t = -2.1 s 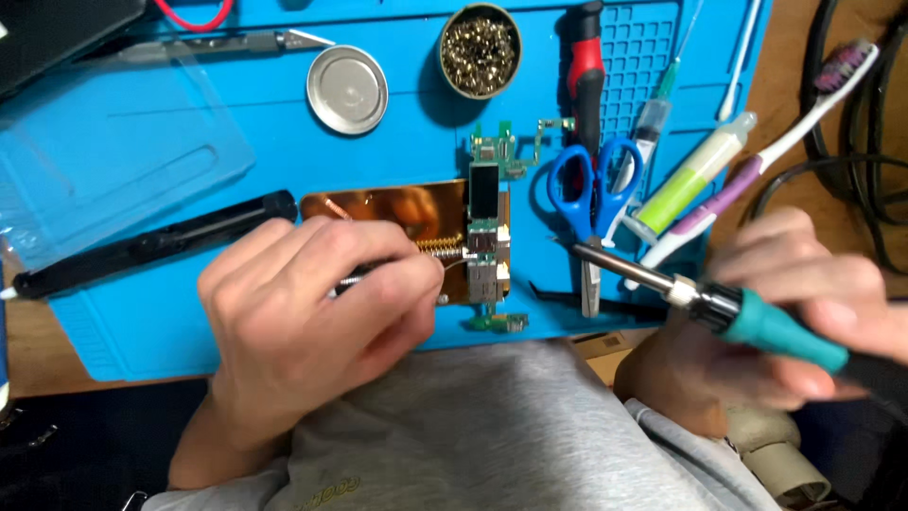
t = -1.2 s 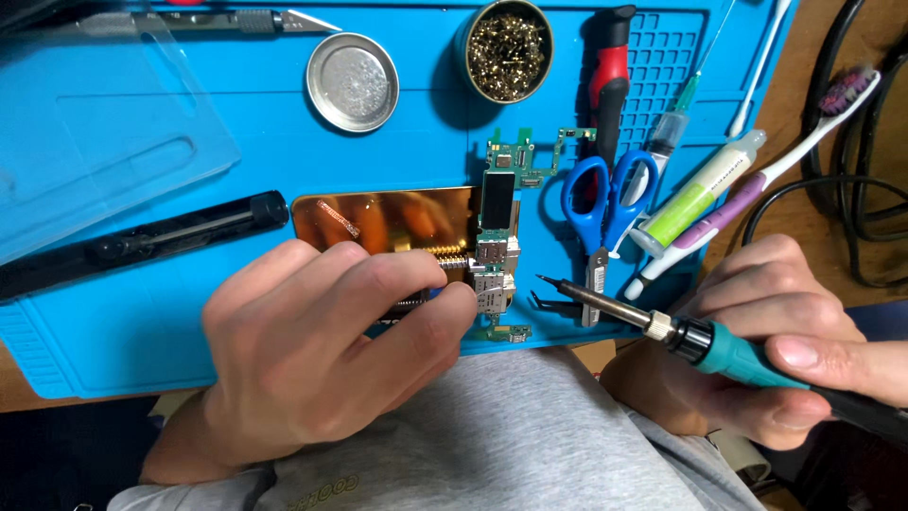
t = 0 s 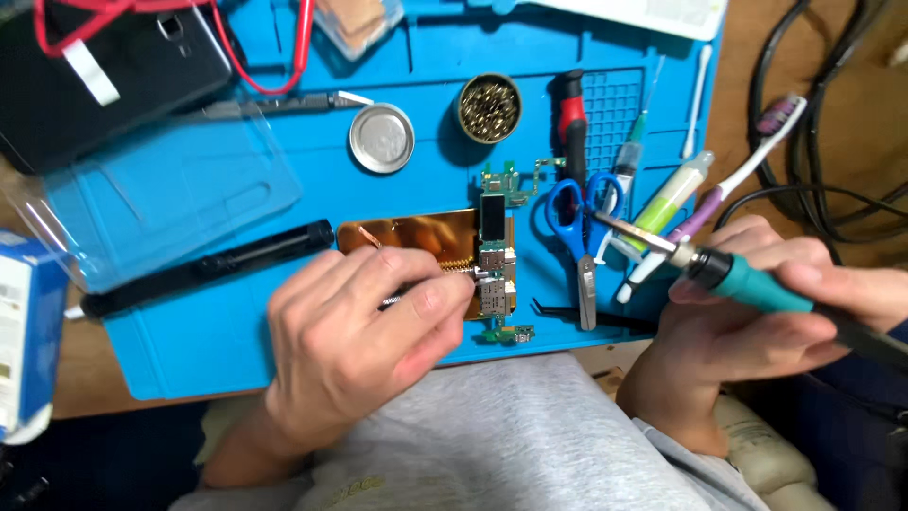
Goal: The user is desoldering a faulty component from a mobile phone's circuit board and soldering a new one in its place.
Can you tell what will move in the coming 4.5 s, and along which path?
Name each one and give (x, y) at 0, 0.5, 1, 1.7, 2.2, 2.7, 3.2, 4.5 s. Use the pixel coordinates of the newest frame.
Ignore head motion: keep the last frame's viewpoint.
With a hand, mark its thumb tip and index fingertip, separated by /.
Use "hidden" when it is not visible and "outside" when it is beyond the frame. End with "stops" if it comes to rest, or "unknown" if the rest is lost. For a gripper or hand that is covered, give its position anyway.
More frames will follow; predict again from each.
soldering iron with teal grip: (752, 285) (799, 280) (799, 287) (811, 300) (772, 314) (789, 305) (806, 282) (597, 350)
solder wire tube with blue cap: (397, 295) (423, 350) (416, 338) (405, 323) (319, 333) (335, 312) (406, 325) (433, 362)
left hand: (460, 274)/(461, 291) (497, 353)/(489, 355) (476, 330)/(474, 352) (443, 288)/(440, 302) (361, 283)/(364, 305) (389, 269)/(377, 292) (462, 302)/(450, 310) (472, 374)/(463, 342)
right hand: (824, 328)/(749, 276) (897, 348)/(837, 276) (855, 321)/(833, 275) (880, 355)/(843, 294) (859, 374)/(819, 301) (894, 359)/(839, 289) (819, 344)/(837, 317) (489, 381)/(537, 417)

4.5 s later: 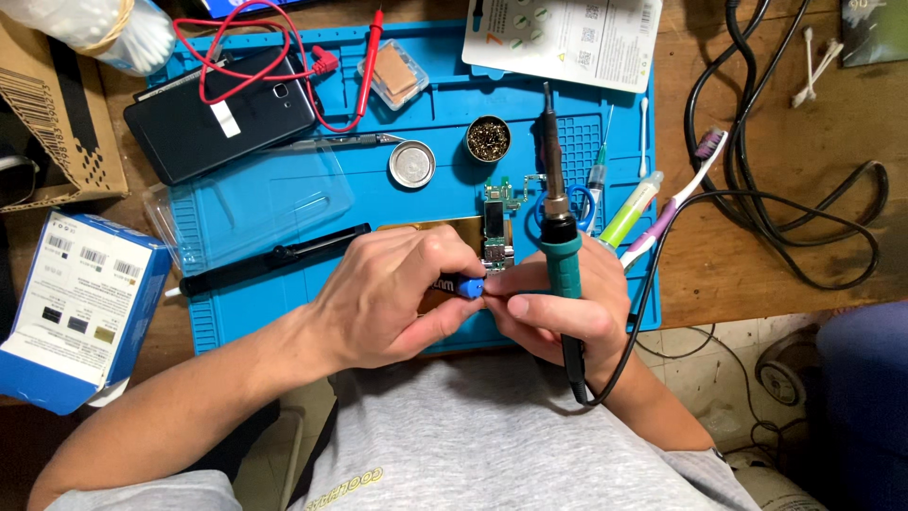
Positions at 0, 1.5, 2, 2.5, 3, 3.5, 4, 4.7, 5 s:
soldering iron with teal grip: (563, 263) (572, 266) (588, 252) (591, 262) (586, 263) (573, 266) (562, 260) (548, 257) (563, 259)
left hand: (477, 297)/(470, 269) (470, 307)/(472, 272) (469, 307)/(480, 278) (476, 302)/(483, 284) (471, 296)/(482, 280) (468, 296)/(478, 284) (472, 292)/(471, 284) (474, 288)/(475, 281) (464, 274)/(460, 266)
right hand: (490, 302)/(522, 306) (496, 302)/(525, 311) (501, 288)/(536, 293) (508, 304)/(553, 311) (496, 304)/(547, 312) (495, 305)/(530, 312) (486, 299)/(524, 308) (488, 292)/(514, 304) (491, 292)/(524, 308)

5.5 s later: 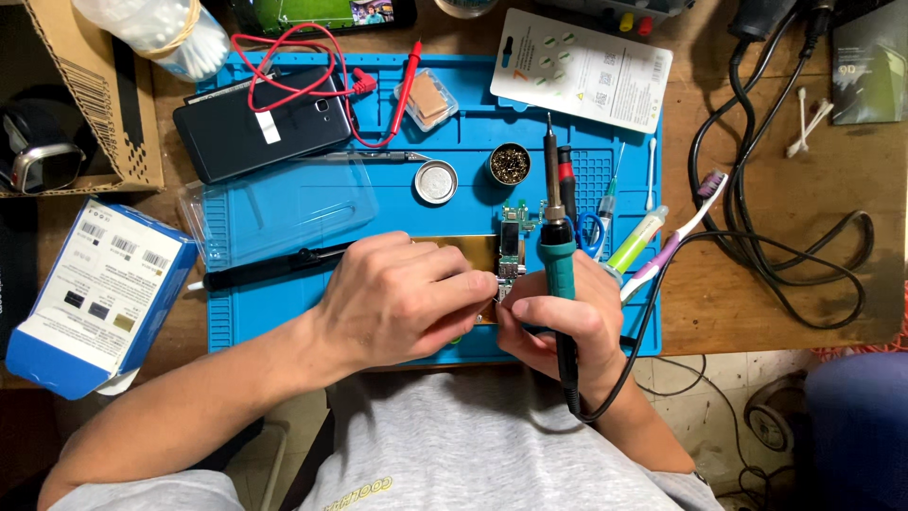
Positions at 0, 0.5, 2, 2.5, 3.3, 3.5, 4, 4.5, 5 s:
soldering iron with teal grip: (559, 267) (579, 263) (572, 268) (559, 271) (554, 274) (559, 273) (560, 276) (555, 284) (571, 284)
left hand: (483, 295)/(484, 290) (478, 282)/(474, 281) (483, 300)/(482, 289) (481, 301)/(478, 294) (482, 307)/(481, 293) (479, 306)/(478, 296) (481, 305)/(473, 303) (480, 314)/(480, 312) (477, 309)/(473, 307)
right hand: (499, 303)/(527, 308) (503, 301)/(541, 306) (495, 307)/(537, 310) (498, 311)/(530, 314) (495, 309)/(522, 315) (500, 310)/(530, 316) (488, 316)/(528, 321) (490, 323)/(524, 330) (507, 324)/(536, 334)

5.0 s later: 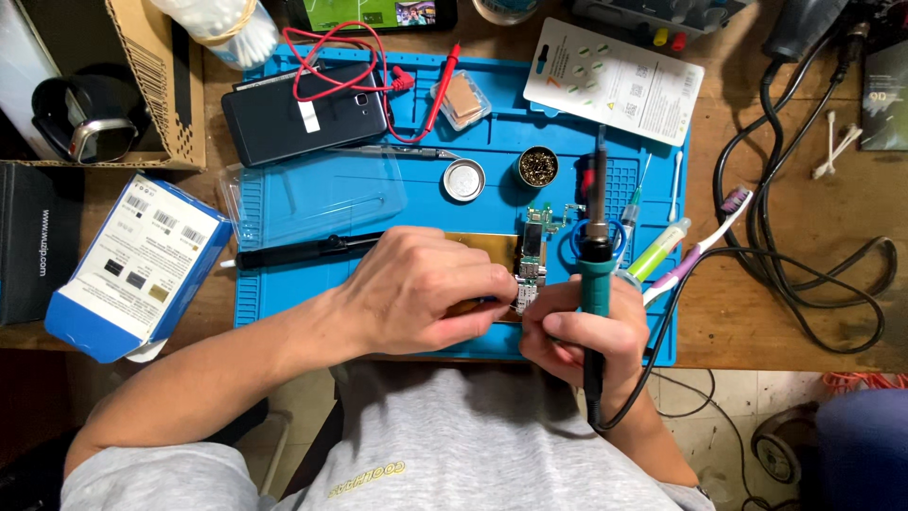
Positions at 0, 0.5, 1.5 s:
soldering iron with teal grip: (596, 282) (587, 282) (579, 274)
right hand: (530, 318)/(559, 327) (510, 316)/(551, 324) (520, 310)/(544, 317)

